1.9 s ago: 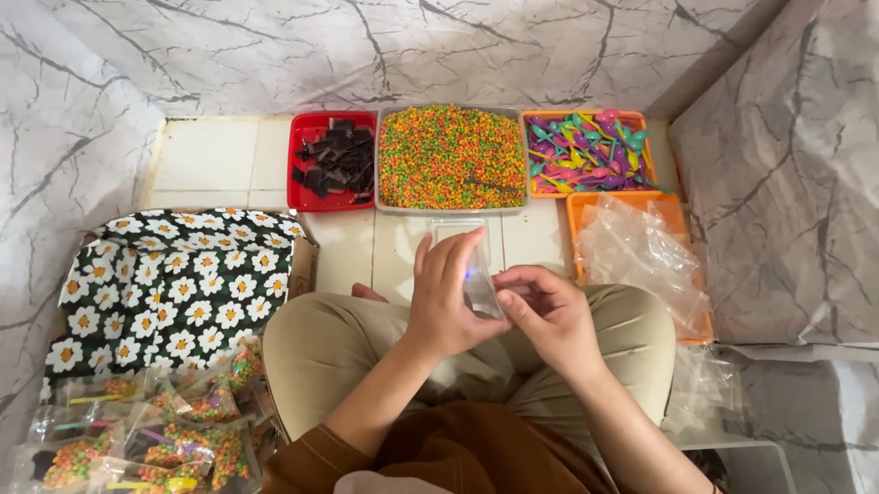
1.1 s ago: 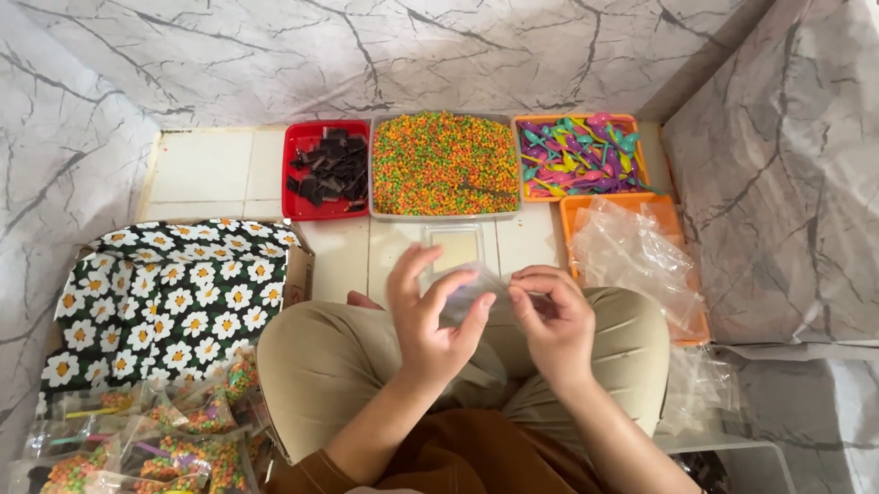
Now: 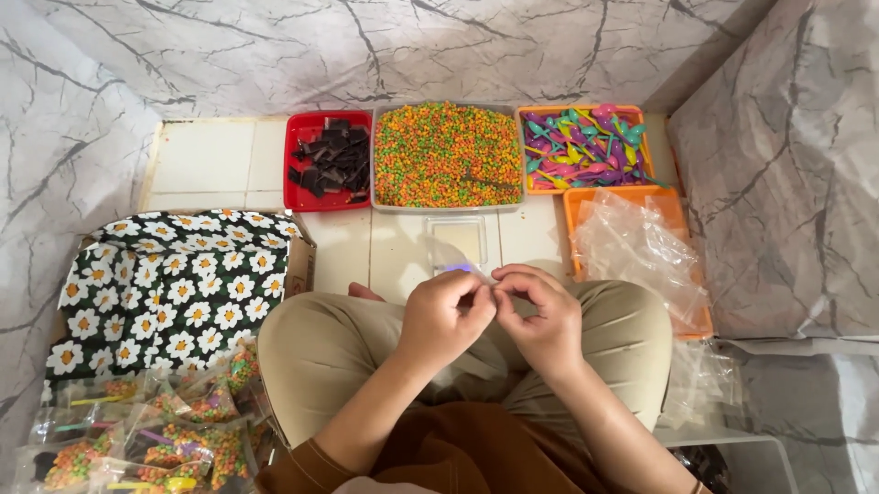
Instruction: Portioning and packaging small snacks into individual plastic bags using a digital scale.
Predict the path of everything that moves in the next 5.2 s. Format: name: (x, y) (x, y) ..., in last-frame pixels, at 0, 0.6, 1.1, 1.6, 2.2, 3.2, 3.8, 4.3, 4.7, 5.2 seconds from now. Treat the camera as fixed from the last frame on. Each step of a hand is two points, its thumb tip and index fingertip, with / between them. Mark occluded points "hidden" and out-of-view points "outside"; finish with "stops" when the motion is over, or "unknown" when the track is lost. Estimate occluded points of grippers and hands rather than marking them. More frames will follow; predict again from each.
small clear plastic bag: (460, 263) (462, 289) (478, 299) (506, 252) (513, 172) (523, 166) (390, 205) (379, 179) (393, 181) (401, 189)
small pink plastic spoon: hidden hidden hidden hidden (562, 167) (571, 139) hidden hidden hidden hidden
metal spoon: (485, 182) (485, 182) (485, 182) (485, 182) (485, 182) (485, 182) (485, 182) (481, 193) (457, 172) (448, 162)
left hand: (489, 288)/(487, 304) (506, 317)/(486, 335) (451, 303)/(451, 268) (513, 273)/(512, 227) (527, 181)/(513, 156) (536, 185)/(524, 142) (401, 202)/(391, 187) (397, 182)/(375, 166) (410, 192)/(388, 167) (412, 204)/(387, 172)
right hand: (496, 289)/(499, 287) (499, 314)/(490, 286) (495, 329)/(494, 287) (541, 265)/(534, 246) (588, 175)/(584, 171) (587, 134)/(594, 127) (526, 204)/(534, 196) (500, 202)/(507, 198) (471, 172)/(462, 175) (481, 160)/(469, 164)

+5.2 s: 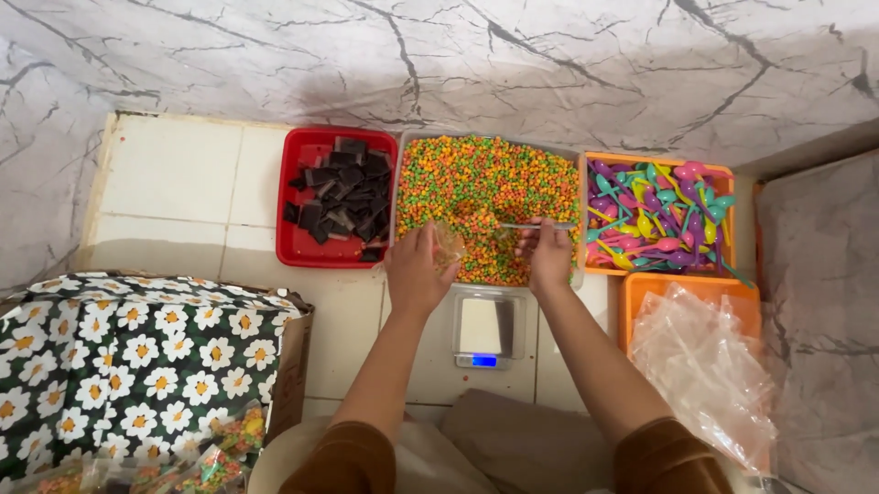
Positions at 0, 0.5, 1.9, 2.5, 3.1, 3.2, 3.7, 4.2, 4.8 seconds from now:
small clear plastic bag: (446, 246) (456, 251) (447, 237) (455, 239) (453, 227) (451, 227) (442, 221) (449, 227) (459, 235)
metal spoon: (511, 225) (484, 235) (518, 241) (526, 220) (552, 215) (538, 225) (499, 243) (524, 226) (502, 218)
left hand: (458, 265)/(432, 222) (472, 264)/(442, 217) (467, 249)/(434, 211) (470, 258)/(442, 215) (474, 243)/(439, 200) (474, 243)/(438, 201) (467, 235)/(426, 197) (469, 240)/(431, 199) (476, 249)/(443, 203)
right hand: (549, 220)/(532, 220) (507, 232)/(496, 229) (541, 241)/(524, 236) (569, 211)/(547, 214) (581, 219)/(567, 215) (561, 228)/(549, 225) (523, 239)/(507, 238) (565, 217)/(546, 220) (529, 207)/(519, 212)

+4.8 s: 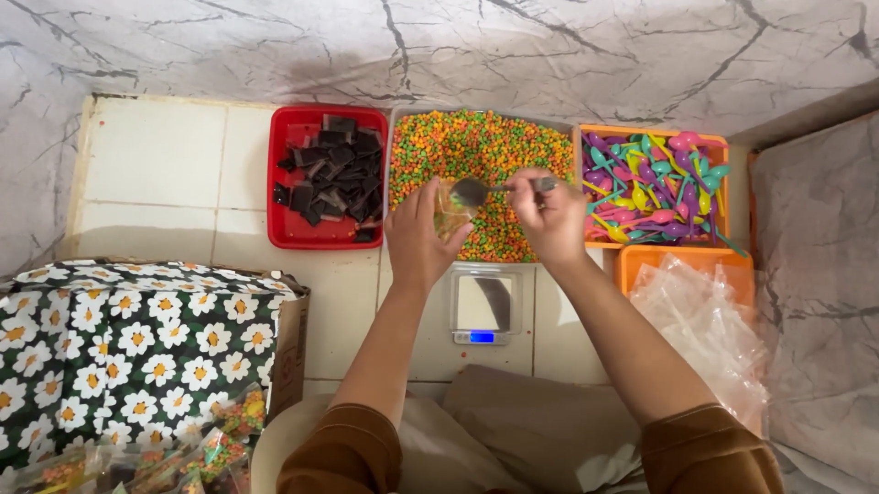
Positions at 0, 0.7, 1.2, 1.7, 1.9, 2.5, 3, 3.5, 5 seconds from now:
small clear plastic bag: (453, 210) (436, 194) (450, 204) (459, 201) (459, 208) (527, 428) outside outside (484, 314)
metal spoon: (496, 189) (516, 223) (540, 198) (536, 189) (531, 233) (507, 203) stops
left hand: (471, 224)/(436, 177) (464, 208)/(417, 170) (472, 215)/(433, 173) (477, 220)/(441, 173) (482, 220)/(448, 171) (521, 426)/(567, 340) outside/(578, 488) outside/(573, 467) (455, 309)/(431, 288)
right hand: (523, 177)/(514, 182) (544, 224)/(529, 221) (588, 194)/(569, 196) (577, 192)/(559, 194) (560, 238)/(551, 236) (566, 373)/(562, 368) (556, 485)/(559, 484) (580, 469)/(586, 467) (658, 358)/(647, 353)

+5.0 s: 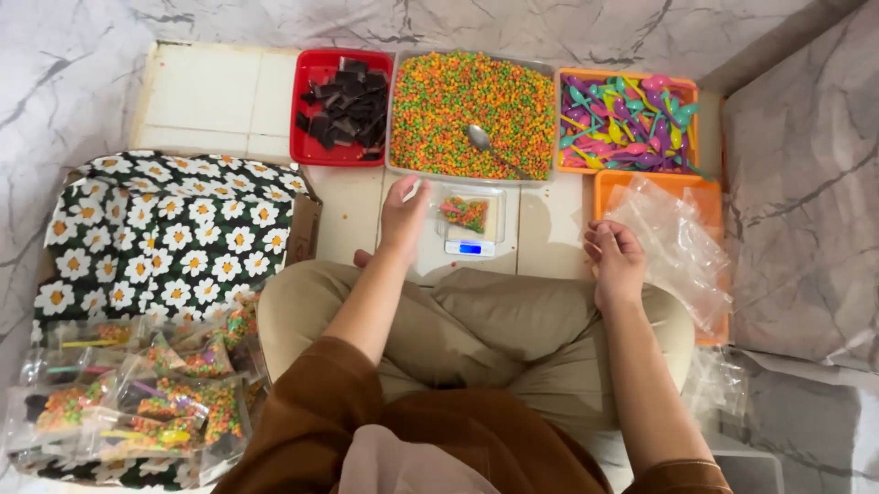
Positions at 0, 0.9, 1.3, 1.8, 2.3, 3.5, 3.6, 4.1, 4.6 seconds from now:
small clear plastic bag: (460, 211) (460, 211) (460, 211) (458, 213) (451, 186) (326, 109) (327, 107) (367, 110) (444, 173)
dark chocolate piece: hidden hidden hidden hidden hidden (304, 124) (303, 121) (336, 71) (440, 163)
left hand: (428, 182)/(412, 176) (404, 212)/(399, 206) (409, 206)/(402, 204) (432, 204)/(420, 207) (441, 181)/(436, 186) (334, 136)/(308, 130) (331, 132)/(305, 126) (327, 87)/(326, 78) (430, 177)/(433, 174)
right hand: (605, 226)/(596, 223) (610, 228)/(602, 224) (609, 229)/(600, 225) (595, 219)/(590, 220) (437, 208)/(474, 148) (317, 120)/(331, 83) (319, 119)/(334, 81) (351, 134)/(375, 82) (423, 186)/(455, 133)

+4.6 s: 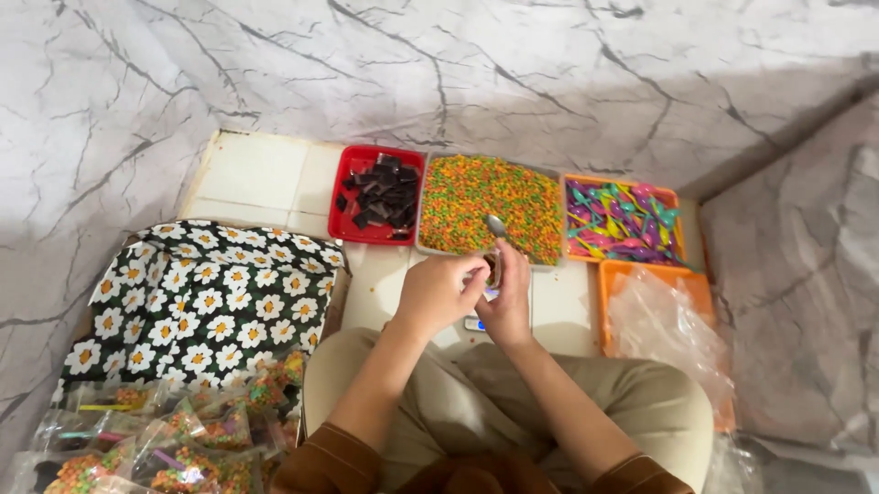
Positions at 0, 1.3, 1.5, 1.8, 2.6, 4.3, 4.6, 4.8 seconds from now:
small clear plastic bag: (490, 273) (608, 411) (612, 414) (622, 428) (557, 396) (63, 395) (66, 399) (70, 396)
small pink plastic spoon: hidden (587, 388) (588, 394) (570, 388) (528, 373) (87, 376) stops
dark chocolate piece: (490, 266) (598, 384) (599, 387) hidden hidden hidden hidden hidden
left hand: (483, 278)/(482, 275) (595, 380)/(594, 360) (600, 382)/(598, 364) (600, 394)/(601, 380) (524, 358)/(524, 348) (54, 386)/(59, 386) (36, 397)/(45, 390) (38, 400)/(38, 391)
right hand: (465, 281)/(498, 239) (604, 370)/(604, 352) (600, 373)/(604, 356) (601, 385)/(604, 377) (625, 354)/(630, 327) unknown

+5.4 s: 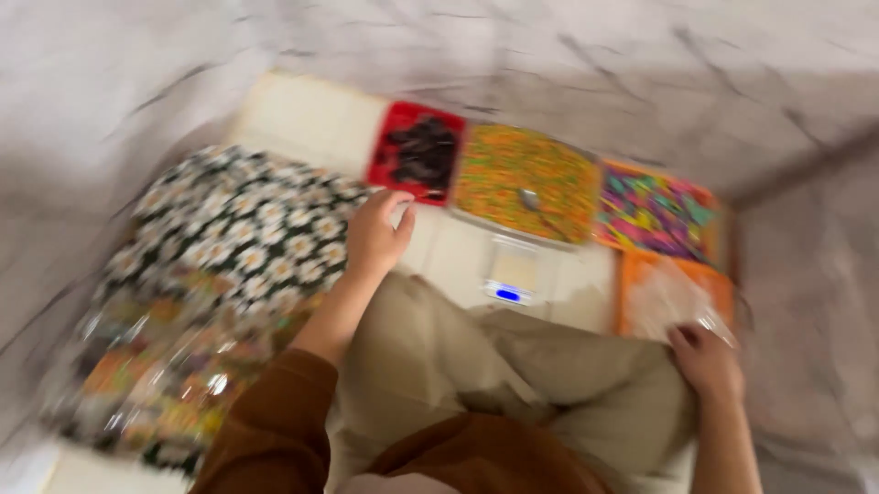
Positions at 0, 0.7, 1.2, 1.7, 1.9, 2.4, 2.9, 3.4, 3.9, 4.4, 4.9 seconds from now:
small clear plastic bag: hidden hidden (699, 359) (764, 354) (770, 332) (661, 306) (635, 313) (624, 321) (616, 308) (629, 223) (647, 196)
left hand: (410, 213)/(408, 199) (472, 265)/(468, 262) (436, 267)/(434, 262) (478, 267)/(473, 260) (553, 283)/(556, 276) (681, 332)/(693, 265) (636, 329)/(655, 258) (616, 336)/(642, 287) (601, 328)/(625, 270) (637, 231)/(637, 217) (653, 215)/(652, 181)
right hand: (677, 334)/(680, 333) (713, 401)/(716, 398) (715, 376)/(741, 396) (790, 388)/(793, 392) (784, 356)/(794, 361) (662, 326)/(675, 325) (667, 323)/(664, 314) (626, 341)/(626, 315) (622, 332)/(624, 303) (681, 253)/(681, 248) (631, 245)/(630, 237)

